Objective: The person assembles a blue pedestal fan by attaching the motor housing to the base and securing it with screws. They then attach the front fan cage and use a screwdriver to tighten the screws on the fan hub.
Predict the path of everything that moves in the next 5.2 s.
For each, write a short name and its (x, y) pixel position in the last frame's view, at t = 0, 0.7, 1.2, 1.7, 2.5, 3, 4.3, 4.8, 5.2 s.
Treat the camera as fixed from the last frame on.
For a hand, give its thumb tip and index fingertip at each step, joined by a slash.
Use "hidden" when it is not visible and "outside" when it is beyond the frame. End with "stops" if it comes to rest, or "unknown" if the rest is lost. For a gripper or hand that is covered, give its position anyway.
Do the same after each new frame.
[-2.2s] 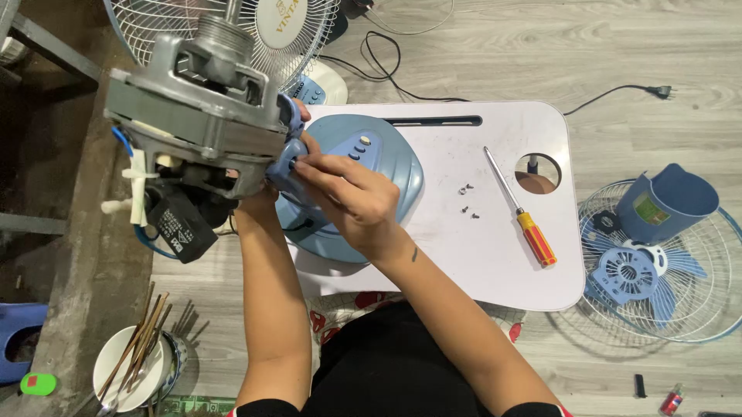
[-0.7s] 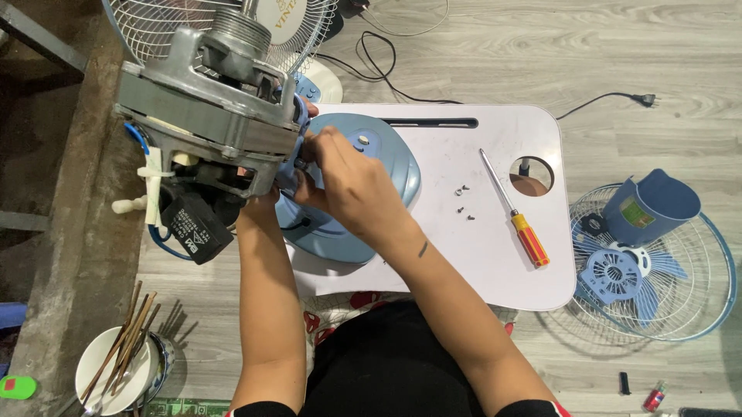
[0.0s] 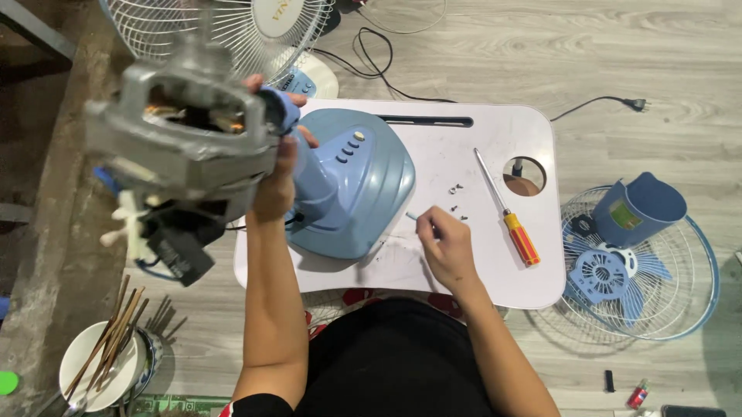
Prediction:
blue fan stand with exposed motor: (304, 174) (297, 172) (315, 155) (314, 158) (340, 138) (332, 144) (312, 155) (307, 157) (301, 160)
long metal bolt: (412, 217) (395, 247) (350, 266) (339, 269) (343, 189) (348, 107) (318, 118) (319, 120) (311, 122)
left hand: (292, 137)/(256, 75) (247, 139)/(288, 93) (250, 89)/(297, 53) (271, 67)/(287, 49) (305, 112)/(334, 28) (276, 66)/(331, 44) (239, 110)/(313, 66) (255, 94)/(282, 62) (251, 129)/(315, 65)
right hand: (418, 222)/(417, 231) (400, 255)/(403, 255) (352, 268)/(359, 268) (345, 272)/(353, 274) (352, 222)/(342, 210) (348, 124)/(363, 106) (315, 129)/(329, 129) (313, 123)/(329, 133) (303, 124)/(319, 134)

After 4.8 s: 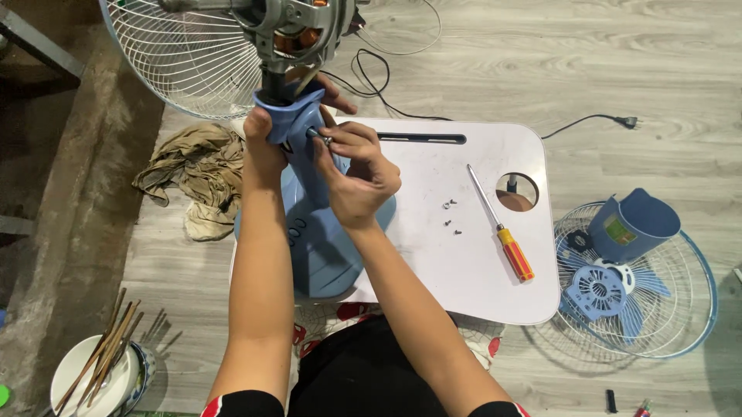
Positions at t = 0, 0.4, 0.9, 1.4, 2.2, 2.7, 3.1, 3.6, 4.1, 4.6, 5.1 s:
blue fan stand with exposed motor: (307, 171) (301, 174) (302, 175) (300, 179) (299, 178) (298, 180) (307, 171) (322, 162) (326, 164) (320, 166) (320, 174)
long metal bolt: (319, 137) (310, 138) (305, 138) (301, 143) (303, 144) (304, 143) (321, 136) (338, 134) (334, 137) (325, 136) (318, 143)
left hand: (259, 111)/(286, 81) (254, 144)/(317, 85) (251, 142)/(314, 82) (246, 159)/(314, 93) (218, 127)/(303, 81) (288, 123)/(305, 78) (285, 140)/(296, 74) (286, 125)/(317, 72) (293, 118)/(321, 73) (288, 126)/(318, 81) (285, 131)/(312, 84)
right hand: (314, 139)/(328, 148) (304, 140)/(318, 150) (302, 139)/(316, 139) (303, 142)/(309, 145) (304, 152)/(312, 153) (305, 155)/(317, 154) (324, 150)/(340, 143) (330, 149)/(352, 135) (320, 149)/(337, 143) (318, 150)/(325, 141) (320, 163)/(325, 147)

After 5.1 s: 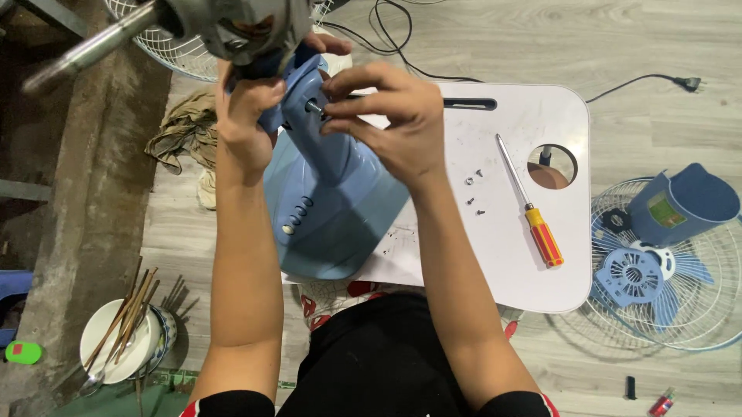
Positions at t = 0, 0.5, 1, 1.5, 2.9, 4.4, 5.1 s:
blue fan stand with exposed motor: (320, 148) (315, 147) (319, 148) (321, 149) (331, 156) (336, 142) (341, 137)
long metal bolt: (317, 110) (302, 107) stops
small metal nut: (470, 181) (470, 181) (470, 181) (470, 181) hidden (394, 173) hidden
left hand: (277, 94)/(310, 34) (286, 90)/(282, 13) (293, 90)/(291, 37) (286, 72)/(302, 41) (344, 117)/(303, 96) (370, 195)/(375, 186) (306, 91)/(294, 80)
right hand: (321, 134)/(326, 116) (312, 121)/(333, 100) (366, 149)/(372, 132) (478, 209)/(479, 197) (355, 135)/(327, 101) (375, 187)/(387, 154) (342, 116)/(362, 58)

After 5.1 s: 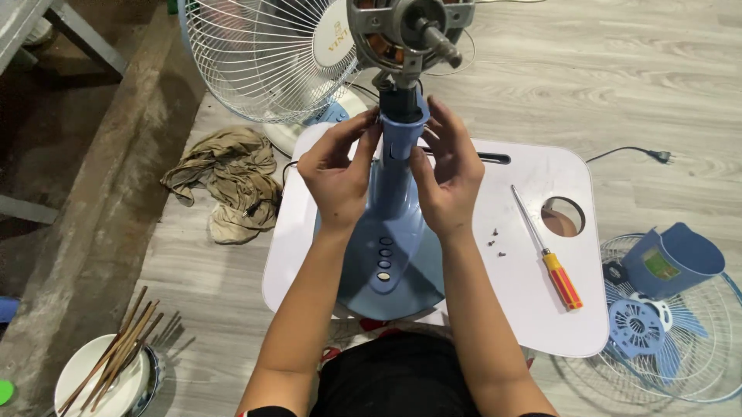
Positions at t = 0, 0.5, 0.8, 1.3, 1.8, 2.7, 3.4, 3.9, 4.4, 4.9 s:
blue fan stand with exposed motor: (395, 168) (390, 163) (388, 162) (384, 159) (381, 164) stops
red and yellow screwdriver: (547, 253) (547, 253) (547, 253) (547, 253) (542, 246) (530, 195) (532, 190) (530, 174) stops
left hand: (378, 127)/(373, 117) (372, 120)/(371, 116) (370, 127)/(370, 119) (417, 157)/(375, 118) (420, 155)/(369, 129) (408, 162)/(369, 126) stops
right hand: (410, 148)/(432, 105) (408, 149)/(418, 115) (404, 147)/(416, 114) (402, 152)/(412, 119) (543, 251)/(553, 230) (549, 210)/(532, 193) (546, 200)/(550, 195) (554, 197)/(564, 175) (569, 191)/(566, 160) (545, 222)/(551, 163)

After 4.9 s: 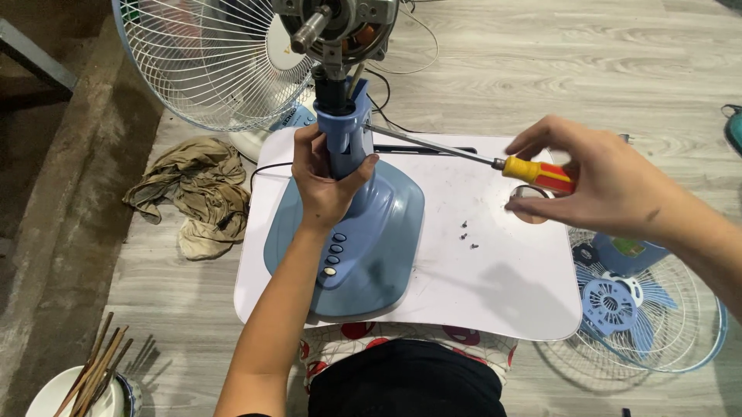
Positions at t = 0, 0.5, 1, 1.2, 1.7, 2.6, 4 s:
left hand: (374, 164)/(333, 129) (376, 164)/(334, 126) (379, 162)/(338, 127) (378, 163)/(335, 127) (376, 160)/(333, 119) (376, 163)/(339, 126) (379, 166)/(327, 114)
right hand: (516, 213)/(517, 154) (516, 201)/(508, 169) (541, 175)/(509, 169) (533, 184)/(534, 153) (521, 215)/(527, 168) (520, 208)/(539, 150) (548, 176)/(521, 166)

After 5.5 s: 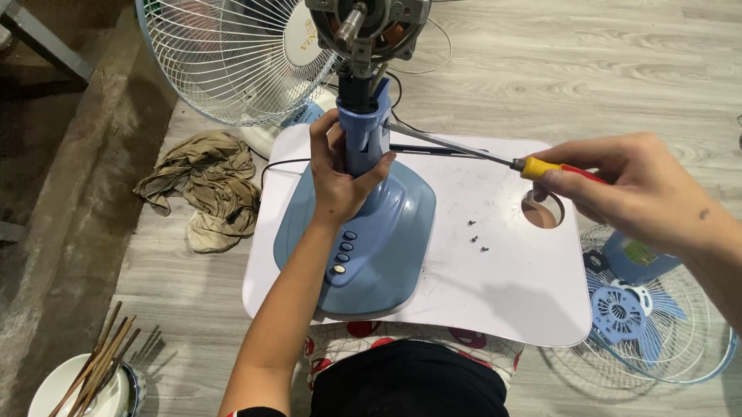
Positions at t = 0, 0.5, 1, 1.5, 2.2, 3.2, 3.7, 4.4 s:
red and yellow screwdriver: (517, 164) (517, 168) (512, 167) (503, 165) (502, 171) (506, 174) (502, 173) (499, 176)
right hand: (550, 181)/(533, 167) (541, 191)/(526, 159) (532, 187)/(524, 148) (530, 194)/(523, 157) (528, 198)/(521, 161) (524, 196)/(505, 179) (522, 188)/(510, 152) (514, 189)/(510, 152)

